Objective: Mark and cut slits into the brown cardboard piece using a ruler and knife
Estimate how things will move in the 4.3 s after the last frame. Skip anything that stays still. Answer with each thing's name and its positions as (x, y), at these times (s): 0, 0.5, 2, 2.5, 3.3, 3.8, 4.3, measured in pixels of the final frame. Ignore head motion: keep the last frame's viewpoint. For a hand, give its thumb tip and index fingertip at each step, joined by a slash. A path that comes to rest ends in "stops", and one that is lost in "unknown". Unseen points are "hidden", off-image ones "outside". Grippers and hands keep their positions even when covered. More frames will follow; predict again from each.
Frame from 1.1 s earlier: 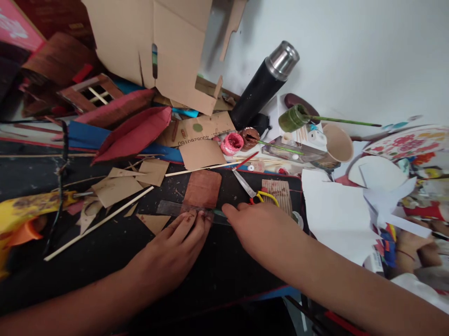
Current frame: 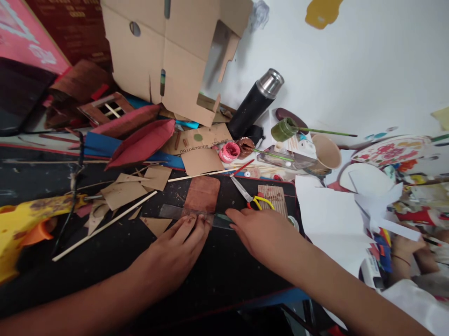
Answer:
green utility knife: (225, 218) (223, 219) (210, 216) (206, 214) (209, 214) (213, 216) (217, 217)
right hand: (243, 224)/(234, 221) (239, 223)/(232, 223) (228, 219)/(218, 216) (224, 217)/(216, 215) (226, 218)/(220, 217) (232, 221)/(225, 220) (236, 223)/(229, 222)

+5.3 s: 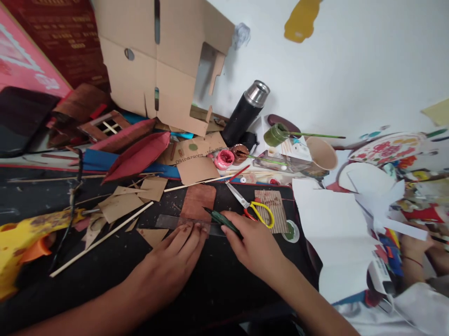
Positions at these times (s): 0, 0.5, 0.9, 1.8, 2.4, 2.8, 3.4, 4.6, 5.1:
clear plastic ruler: (192, 225) (199, 227) (197, 228) (219, 251) (239, 215) (241, 201) (242, 203) (219, 218) (220, 231)
green utility knife: (224, 221) (223, 221) (223, 222) (247, 223) (270, 223) (276, 223) (277, 221) (256, 222) (248, 224)
reddish-brown painted cardboard rectangle: (197, 207) (197, 207) (197, 207) (197, 207) (197, 207) (195, 215) (214, 232) (204, 228) (203, 220)
left hand: (190, 256)/(207, 232) (191, 237)/(202, 222) (188, 232)/(191, 220) (187, 263)/(202, 245) (186, 205)/(206, 183) (182, 213)/(225, 217) (207, 243)/(239, 224) (194, 233)/(209, 219) (196, 237)/(208, 223)

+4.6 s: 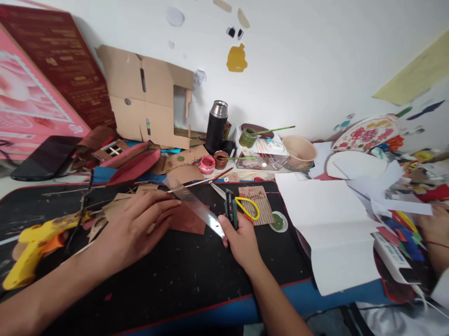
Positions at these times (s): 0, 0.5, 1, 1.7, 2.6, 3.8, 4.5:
clear plastic ruler: (197, 207) (200, 220) (204, 215) stops
green utility knife: (232, 208) (227, 213) (233, 199) (238, 198) (237, 199) stops
left hand: (170, 215)/(182, 203) (176, 223)/(189, 214) (181, 220)/(193, 213) (178, 222)/(193, 213) (179, 222)/(194, 213) (182, 219)/(194, 212) (182, 220)/(194, 213)
right hand: (219, 214)/(224, 225) (219, 218)/(224, 226) (226, 203)/(230, 211) (230, 201)/(233, 212) (228, 203)/(231, 210) (228, 203)/(230, 209) (226, 203)/(227, 208)

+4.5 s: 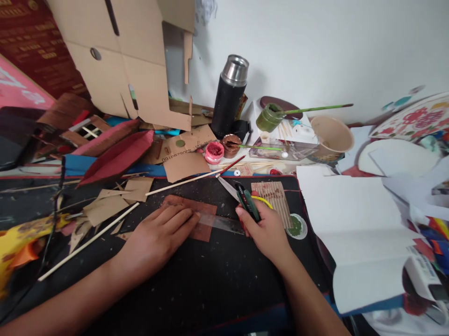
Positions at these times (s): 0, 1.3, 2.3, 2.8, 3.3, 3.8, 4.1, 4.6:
green utility knife: (248, 202) (240, 205) (224, 216) stops
right hand: (238, 208)/(238, 211) (233, 213)/(234, 214) (229, 223)/(230, 222) (228, 223)/(231, 222) (228, 221)/(231, 220) (229, 222)/(232, 221) stops

